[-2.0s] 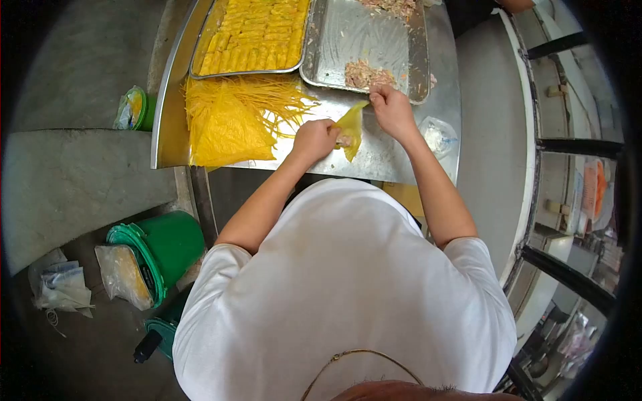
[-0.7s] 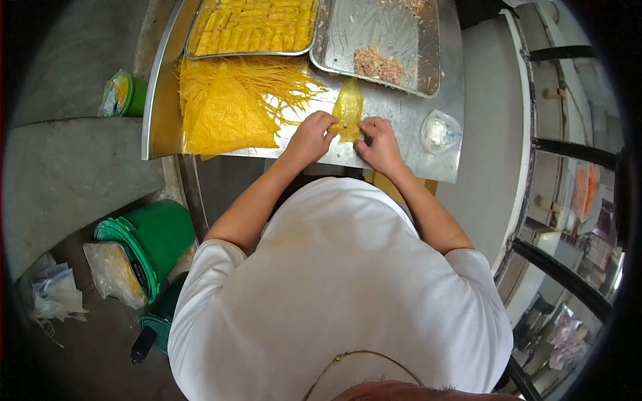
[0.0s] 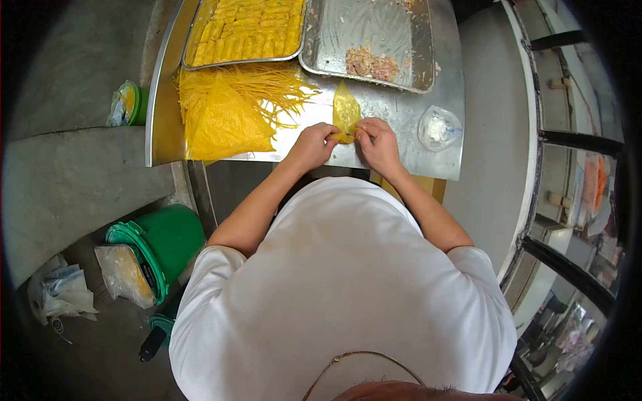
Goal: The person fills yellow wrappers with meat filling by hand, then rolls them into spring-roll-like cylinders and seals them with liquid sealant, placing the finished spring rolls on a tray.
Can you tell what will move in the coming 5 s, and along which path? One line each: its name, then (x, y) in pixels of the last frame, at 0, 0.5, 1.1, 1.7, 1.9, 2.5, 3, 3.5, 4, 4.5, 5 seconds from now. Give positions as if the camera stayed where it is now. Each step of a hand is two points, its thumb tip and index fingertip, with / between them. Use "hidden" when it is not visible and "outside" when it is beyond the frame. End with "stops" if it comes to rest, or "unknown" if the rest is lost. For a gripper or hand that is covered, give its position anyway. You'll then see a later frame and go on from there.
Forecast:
yellow spring roll wrapper: (346, 119) (345, 124) (346, 127) (346, 122) (348, 120) (346, 119) (346, 117) (346, 111) (348, 99) (349, 89) (334, 91)
left hand: (336, 140)/(336, 132) (338, 147)/(340, 133) (339, 146)/(346, 139) (345, 141)/(346, 133) (345, 139)/(346, 130) (342, 134)/(337, 122) (343, 128)/(340, 116) (341, 117)/(338, 108) (345, 105)/(343, 93) (346, 96)/(345, 83) (305, 127)/(303, 115)
right hand: (359, 135)/(357, 126) (350, 147)/(348, 141) (360, 155)/(354, 139) (354, 143)/(352, 132) (354, 141)/(353, 131) (353, 134)/(353, 123) (353, 127)/(352, 116) (353, 121)/(353, 109) (356, 108)/(356, 94) (355, 102)/(359, 85) (341, 95)/(337, 85)

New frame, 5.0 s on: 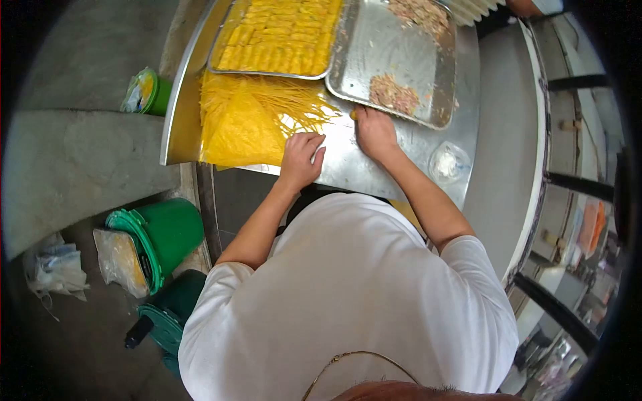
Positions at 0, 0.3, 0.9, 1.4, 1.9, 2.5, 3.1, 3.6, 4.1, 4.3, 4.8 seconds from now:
yellow spring roll wrapper: (355, 115) (346, 128) (260, 36) (261, 38) hidden hidden hidden hidden hidden hidden hidden
yellow spring roll wrapper: hidden hidden hidden hidden hidden (249, 137) (236, 122) (269, 119) (374, 170) (363, 161) (363, 161)
left hand: (322, 149)/(323, 137) (300, 137)/(298, 125) (299, 139)/(295, 127) (298, 139)/(294, 127) (302, 141)/(301, 132) (258, 125)/(254, 119) (217, 137)/(219, 136) (267, 118)/(263, 100) (365, 185)/(374, 167) (359, 177)/(366, 160) (352, 171)/(353, 155)
right hand: (361, 121)/(358, 110) (344, 126)/(341, 116) (255, 29)/(259, 29) (258, 32)/(261, 33) (312, 19)/(311, 3) (444, 136)/(445, 126) (400, 145)/(400, 135) (398, 156)/(402, 146) (394, 83)/(397, 75) (372, 99)/(378, 97) (381, 95)/(373, 96)

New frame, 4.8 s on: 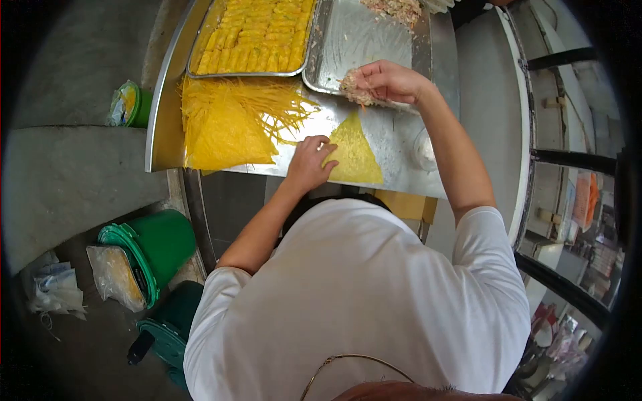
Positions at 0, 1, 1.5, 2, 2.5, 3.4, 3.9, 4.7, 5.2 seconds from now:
portion of meat filling: (356, 88) (341, 162) stops
left hand: (335, 164)/(335, 147) (323, 169)/(322, 149) (319, 164)/(317, 151) (318, 164)/(317, 150) (318, 165)/(318, 152) (318, 165)/(317, 154) (318, 164)/(317, 153) (318, 163)/(317, 152) (321, 165)/(313, 161)
right hand: (356, 84)/(349, 85) (349, 166)/(348, 157) (369, 94)/(368, 85) (350, 86)/(346, 89) (355, 159)/(352, 157) (371, 142)/(368, 138) (390, 68)/(391, 63) (360, 160)/(356, 157) (374, 169)/(375, 169)

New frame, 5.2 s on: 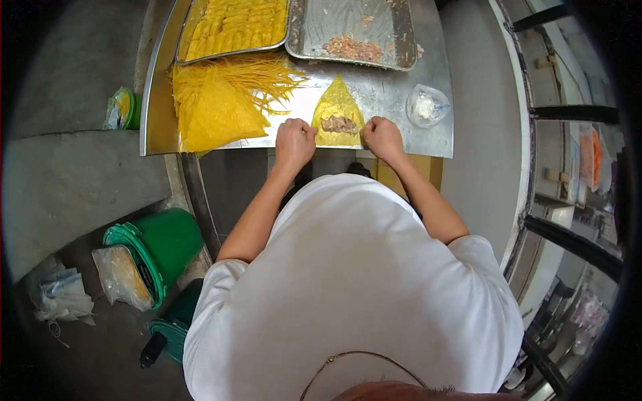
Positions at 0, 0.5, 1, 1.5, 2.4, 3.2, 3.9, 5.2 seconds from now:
yellow spring roll wrapper: (338, 115) (339, 116) (342, 116) (336, 114) (340, 128) (342, 121) (345, 119) (347, 126)
left hand: (314, 131)/(306, 129) (322, 131)/(319, 131) (342, 146)/(341, 129) (335, 150)/(331, 119) (331, 146)/(340, 135) (337, 130)/(336, 124) (340, 128)/(341, 117) (341, 133)/(342, 124)
right hand: (368, 130)/(370, 131) (362, 132)/(363, 134) (358, 132)/(359, 132) (339, 138)/(338, 130) (349, 149)/(344, 134) (344, 136)/(347, 130) (385, 117)/(386, 101) (370, 118)/(360, 100)

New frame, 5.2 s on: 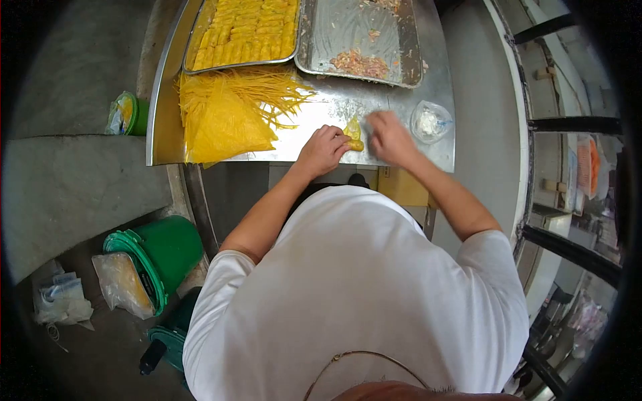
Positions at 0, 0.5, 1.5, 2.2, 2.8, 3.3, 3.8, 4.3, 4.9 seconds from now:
yellow spring roll wrapper: (353, 141) (348, 130) (345, 118) (241, 34) (245, 33) hidden hidden hidden hidden
yellow spring roll wrapper: hidden hidden hidden hidden hidden (225, 118) (345, 130) stops
left hand: (348, 149)/(348, 140) (349, 135)/(349, 124) (290, 122)/(285, 110) (247, 122)/(239, 111) (247, 124)/(238, 113) (221, 116)/(216, 113) (342, 136)/(340, 134) (333, 114)/(325, 100) (330, 145)/(329, 131)
right hand: (376, 134)/(367, 116) (357, 140)/(356, 127) (350, 124)/(342, 111) (234, 26)/(241, 24) (236, 26)/(241, 25) (320, 102)/(317, 96) (413, 139)/(407, 131) (406, 74)/(402, 66) (375, 71)/(372, 74)

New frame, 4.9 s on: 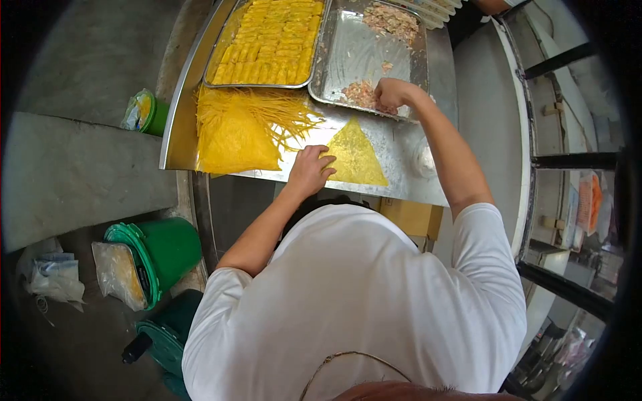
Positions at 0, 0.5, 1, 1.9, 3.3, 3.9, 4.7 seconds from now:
portion of meat filling: (384, 103) (392, 76) (392, 79) (336, 162) (345, 163) stops
left hand: (333, 172)/(333, 159) (331, 171)/(329, 158) (330, 171)/(327, 160) (323, 172)/(321, 158) (322, 171)/(320, 159) (320, 167)/(317, 156) (319, 171)/(310, 169)
right hand: (383, 104)/(380, 107) (400, 67)/(391, 64) (391, 75)/(389, 73) (343, 166)/(341, 164) (365, 151)/(360, 148) (385, 98)/(387, 91) (378, 153)/(385, 152)

